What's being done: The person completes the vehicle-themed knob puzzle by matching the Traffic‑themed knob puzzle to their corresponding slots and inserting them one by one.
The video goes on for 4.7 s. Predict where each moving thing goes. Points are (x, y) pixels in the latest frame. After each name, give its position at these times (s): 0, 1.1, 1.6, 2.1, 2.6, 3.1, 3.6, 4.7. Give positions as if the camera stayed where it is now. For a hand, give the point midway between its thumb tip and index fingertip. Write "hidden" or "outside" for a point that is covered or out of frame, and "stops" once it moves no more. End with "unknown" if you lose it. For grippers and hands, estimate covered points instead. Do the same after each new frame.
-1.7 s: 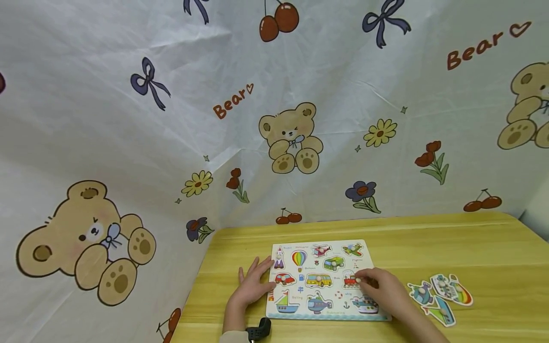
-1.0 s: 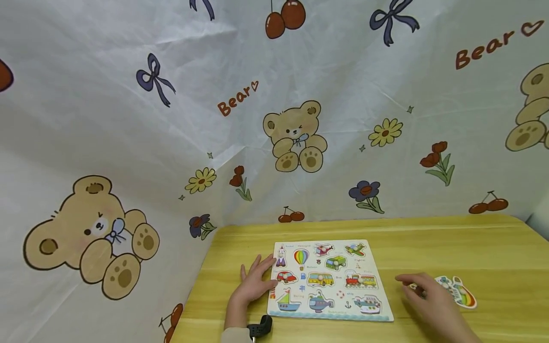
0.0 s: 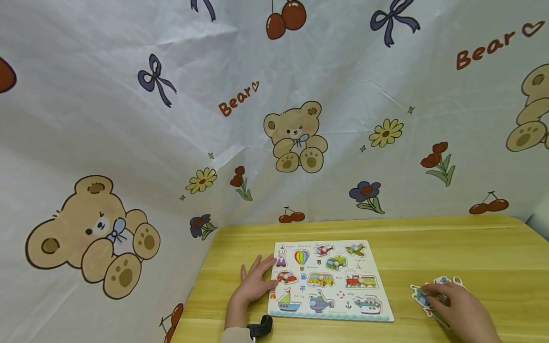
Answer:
blue submarine puzzle piece: (423, 296) (423, 298) (421, 297) (413, 294) (395, 295) (369, 297) (352, 302) (320, 303)
right hand: (427, 297) (424, 296) (423, 293) (416, 292) (397, 293) (373, 296) (355, 303) (325, 304)

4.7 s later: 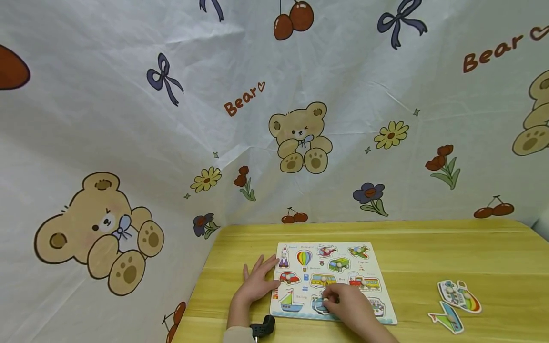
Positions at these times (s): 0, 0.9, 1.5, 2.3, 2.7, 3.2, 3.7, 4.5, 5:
right hand: (328, 305) (324, 306) (324, 307) (339, 298) (358, 297) (383, 291) (418, 284) (449, 289) (449, 292)

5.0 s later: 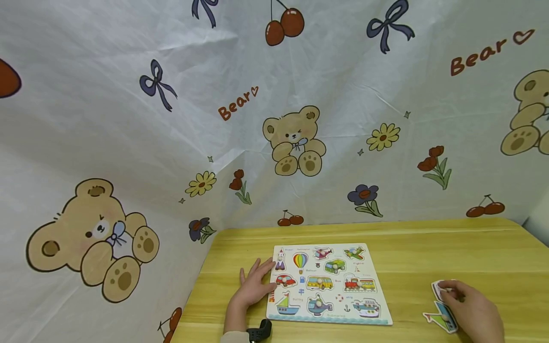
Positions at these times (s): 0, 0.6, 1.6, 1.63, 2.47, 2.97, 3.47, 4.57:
white ship puzzle piece: (442, 291) (440, 293) (434, 289) (433, 289) (396, 298) (377, 308) (370, 308) (366, 308)
right hand: (443, 290) (440, 292) (434, 289) (433, 289) (400, 298) (382, 306) (374, 308) (368, 308)

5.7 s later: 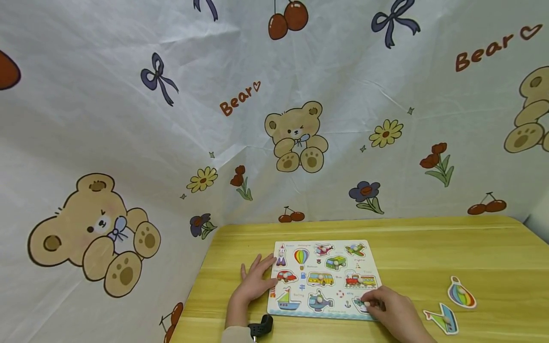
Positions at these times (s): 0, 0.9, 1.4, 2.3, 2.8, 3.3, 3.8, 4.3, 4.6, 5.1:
right hand: (369, 307) (370, 308) (374, 304) (440, 284) (456, 285) (460, 290) (457, 294) stops

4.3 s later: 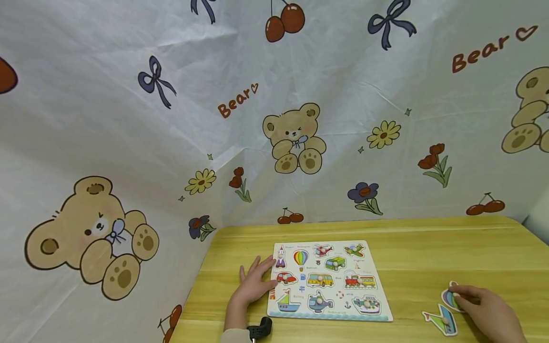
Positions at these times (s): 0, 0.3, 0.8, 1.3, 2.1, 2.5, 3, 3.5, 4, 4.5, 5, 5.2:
rainbow hot-air balloon puzzle piece: (454, 299) (454, 299) (453, 299) (445, 293) (421, 283) (403, 281) (390, 278) (372, 272) (345, 264) (328, 256) (313, 256) (310, 257)
right hand: (454, 297) (455, 298) (456, 299) (451, 292) (426, 283) (408, 282) (394, 281) (376, 275) (348, 266) (331, 258) (314, 256) (311, 257)

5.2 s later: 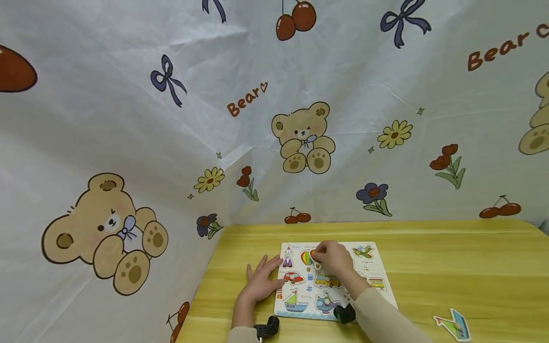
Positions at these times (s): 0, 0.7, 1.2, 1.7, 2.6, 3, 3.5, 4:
right hand: (318, 257) (313, 258) (311, 258) (309, 259) (313, 257) (319, 256) (340, 257) (370, 263)

